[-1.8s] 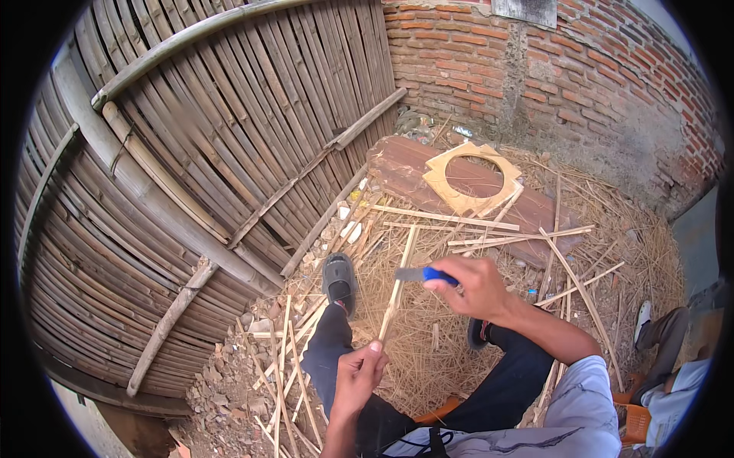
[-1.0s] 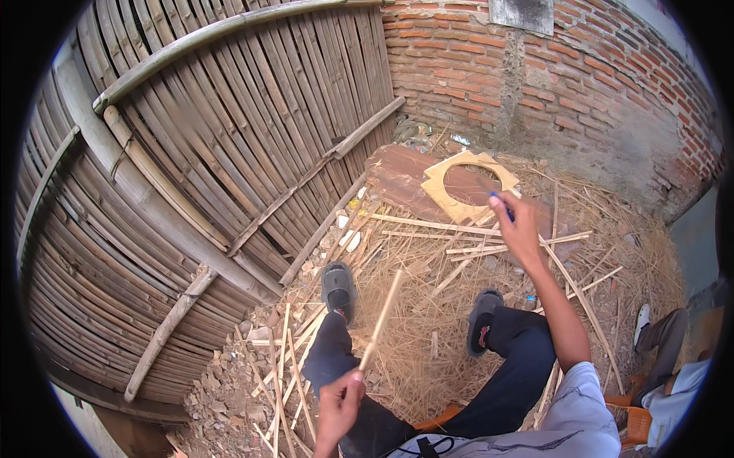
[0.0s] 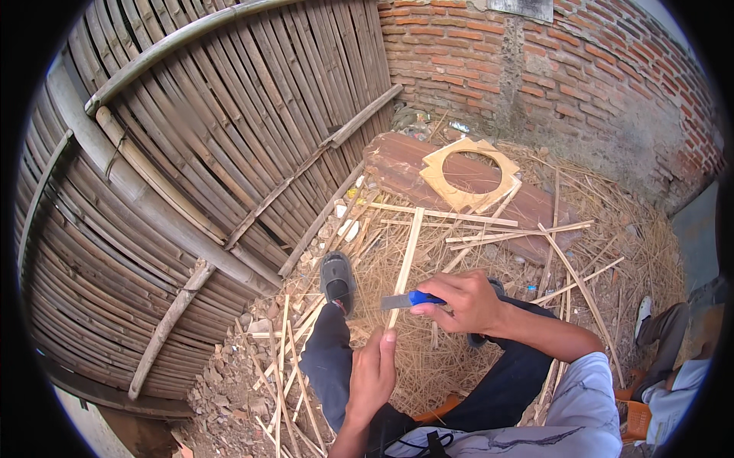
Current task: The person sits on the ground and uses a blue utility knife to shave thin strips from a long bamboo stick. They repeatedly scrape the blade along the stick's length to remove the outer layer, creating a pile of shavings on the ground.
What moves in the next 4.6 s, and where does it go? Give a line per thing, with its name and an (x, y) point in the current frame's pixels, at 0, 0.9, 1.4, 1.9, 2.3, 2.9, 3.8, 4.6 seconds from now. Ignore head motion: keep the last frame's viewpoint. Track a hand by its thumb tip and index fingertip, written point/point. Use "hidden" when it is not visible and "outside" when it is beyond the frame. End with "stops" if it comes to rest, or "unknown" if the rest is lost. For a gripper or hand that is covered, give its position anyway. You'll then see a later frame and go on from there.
blue utility knife: (416, 299) (438, 257) (432, 256) (414, 293) (466, 211) (456, 239) (495, 187) (419, 269)
long flat bamboo stick: (397, 300) (397, 313) (404, 303) (398, 303) (404, 320) (368, 304) (398, 325) (392, 307)
left hand: (391, 332)/(392, 343) (387, 340)/(388, 351) (392, 332)/(398, 358) (393, 327)/(395, 337) (394, 348)/(394, 358) (369, 327)/(368, 343) (390, 353)/(388, 365) (388, 335)/(388, 346)
right hand: (414, 308)/(422, 289) (432, 268)/(438, 251) (429, 265)/(434, 250) (412, 304)/(418, 289) (457, 211)/(462, 206) (447, 248)/(456, 238) (478, 190)/(482, 187) (418, 279)/(424, 264)

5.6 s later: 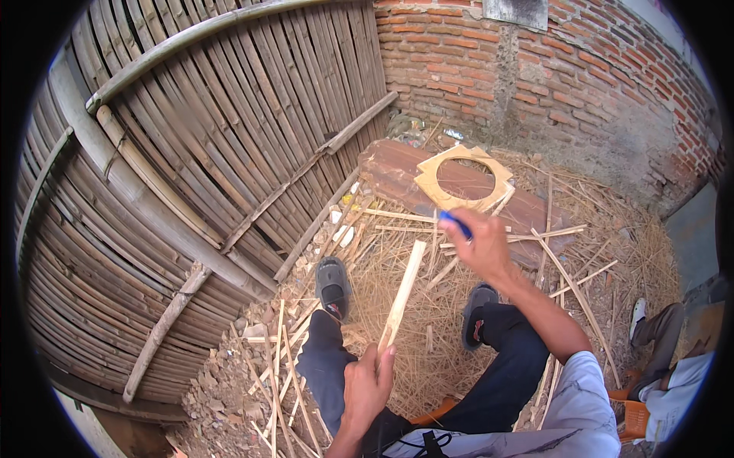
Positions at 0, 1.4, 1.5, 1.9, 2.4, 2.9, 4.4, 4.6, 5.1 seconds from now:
blue utility knife: (452, 221) (422, 282) (424, 278) (438, 268) (421, 276) (448, 270) (492, 202) (474, 219) (463, 233)
long flat bamboo stick: (392, 324) (247, 314) (240, 292) (263, 195) (277, 202) (314, 184) (401, 289) (404, 294) (411, 289)
left hand: (390, 347)/(380, 362) (365, 313)/(345, 293) (360, 297)/(348, 265) (328, 275)/(279, 251) (359, 261)/(346, 240) (371, 293)/(372, 270) (289, 408)/(302, 398) (289, 394)/(291, 369) (393, 320)/(401, 313)
right hand: (442, 223)/(447, 213) (414, 300)/(418, 281) (413, 298)/(419, 279) (411, 289)/(418, 275) (405, 282)/(406, 293) (440, 281)/(452, 286) (467, 196)/(451, 208) (447, 215)/(434, 231) (451, 234)/(435, 234)

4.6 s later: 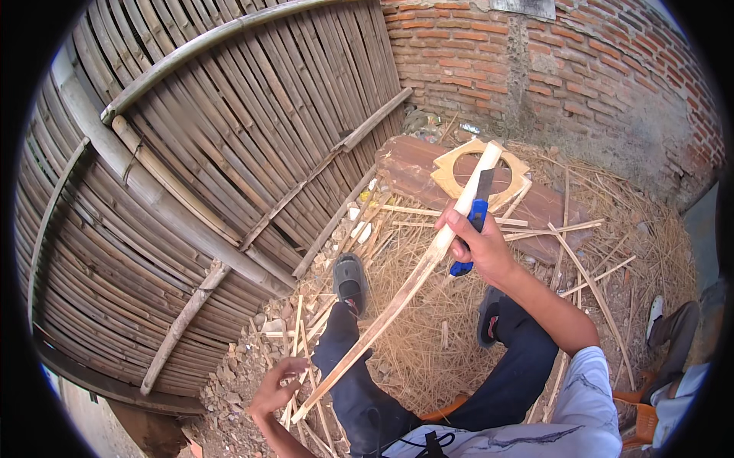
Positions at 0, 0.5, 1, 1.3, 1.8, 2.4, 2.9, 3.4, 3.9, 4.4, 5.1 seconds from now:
blue utility knife: (477, 214) (466, 228) (424, 275) (424, 270) (419, 274) (437, 263) (457, 217) (425, 277) (506, 175) (416, 283) (421, 278)
long flat bamboo stick: (408, 289) (415, 283) (415, 258) (414, 257) (411, 258) (406, 264) (415, 292) (407, 296) (414, 317) (402, 296) (398, 302)
left hand: (301, 385)/(304, 361) (399, 314)/(409, 307) (395, 314)/(406, 325) (396, 319)/(398, 330) (393, 320)/(405, 341) (390, 328)/(397, 342) (395, 343)/(398, 354) (394, 340)/(392, 350) (387, 363)/(389, 372) (384, 336)/(392, 361) (371, 343)/(382, 373)
right hand: (450, 210)/(438, 226) (453, 229)/(439, 229) (424, 289)/(432, 271) (425, 285)/(433, 266) (420, 286)/(430, 267) (432, 280)/(438, 258) (452, 225)/(459, 212) (425, 290)/(430, 273) (490, 183)/(494, 178) (415, 295)/(419, 278) (419, 289)/(424, 272)

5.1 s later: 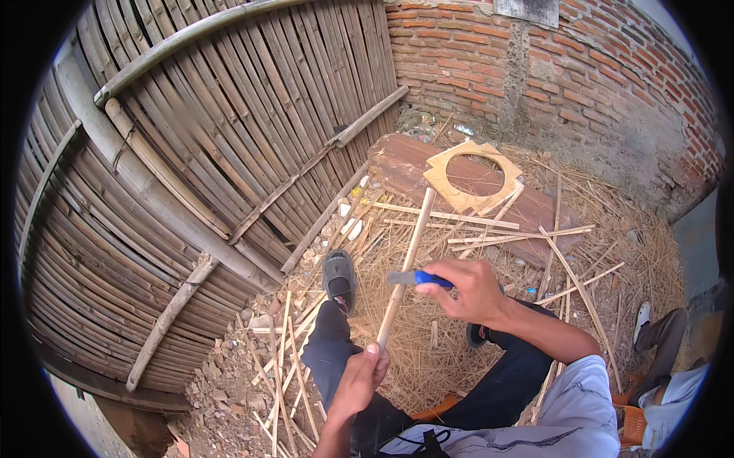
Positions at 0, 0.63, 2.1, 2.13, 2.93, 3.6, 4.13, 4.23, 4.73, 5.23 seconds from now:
blue utility knife: (421, 277) (510, 177) (415, 296) (415, 296) (411, 297) (421, 275) (403, 290) (436, 223) (452, 258) (468, 242)
long flat bamboo stick: (395, 301) (376, 317) (404, 280) (404, 280) (402, 284) (392, 295) (390, 285) (391, 306) (328, 338) (216, 378)
left hand: (367, 343)/(377, 374) (359, 363)/(367, 379) (399, 317)/(400, 307) (399, 316)/(401, 307) (393, 320)/(399, 310) (388, 326)/(385, 315) (388, 321)/(386, 312) (387, 337)/(386, 329) (320, 358)/(338, 346) (222, 409)/(232, 394)
right hand: (419, 289)/(423, 272) (502, 175)/(503, 177) (417, 307)/(419, 289) (417, 306)/(420, 289) (413, 306)/(416, 291) (424, 281)/(429, 269) (409, 297)/(411, 282) (433, 231)/(438, 220) (451, 266)/(453, 258) (468, 253)/(471, 246)

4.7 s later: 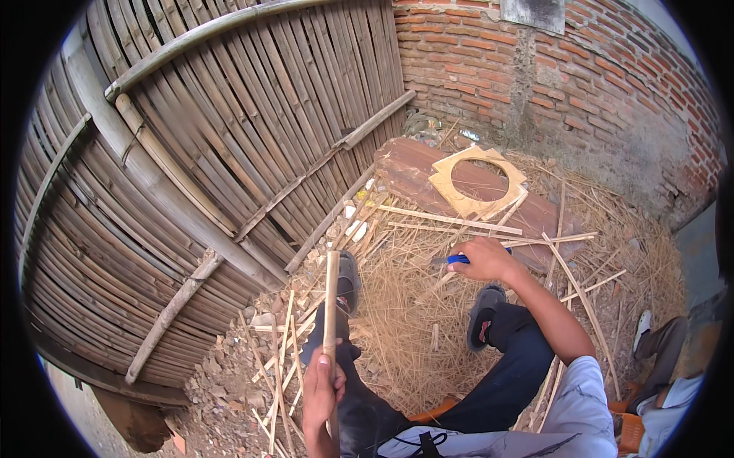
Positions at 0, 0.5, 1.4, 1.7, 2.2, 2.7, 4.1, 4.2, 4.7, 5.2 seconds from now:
blue utility knife: (454, 260) (471, 245) (447, 227) (419, 296) (415, 297) (432, 263) (412, 274) (472, 196) (403, 294) (420, 254)
long flat bamboo stick: (329, 334) (217, 370) (356, 326) (389, 293) (401, 287) (390, 311) (390, 296) (394, 323) (391, 286) (386, 313)
left hand: (321, 354)/(339, 343) (221, 401)/(232, 386) (352, 354)/(345, 337) (387, 334)/(379, 314) (397, 326)/(390, 313) (379, 341)/(394, 336) (389, 329)/(386, 320) (388, 353)/(386, 344) (393, 320)/(382, 309) (383, 343)/(376, 329)
right hand: (453, 268)/(456, 260) (470, 256)/(473, 249) (441, 233)/(444, 229) (415, 309)/(421, 288) (413, 309)/(422, 289) (428, 273)/(434, 258) (416, 276)/(423, 264) (463, 199)/(469, 196) (404, 307)/(409, 290) (420, 265)/(426, 251)

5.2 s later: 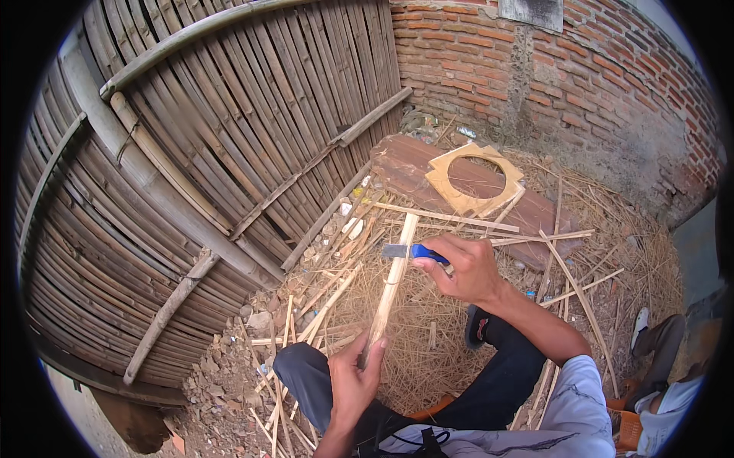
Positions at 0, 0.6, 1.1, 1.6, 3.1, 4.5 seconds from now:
blue utility knife: (417, 252) (448, 229) (446, 241) (447, 245) (429, 281) (433, 246)
long flat bamboo stick: (383, 311) (368, 328) (400, 322) (402, 316) (389, 300) (392, 310)
left hand: (380, 342)/(374, 328) (361, 352)/(379, 351) (397, 333)/(398, 317) (403, 328)/(402, 320) (380, 334)/(386, 345) (375, 343)/(381, 365)
right hand: (417, 263)/(424, 249) (437, 234)/(438, 226) (424, 258)/(417, 246) (425, 258)/(421, 242) (425, 292)/(429, 274) (428, 257)/(442, 243)

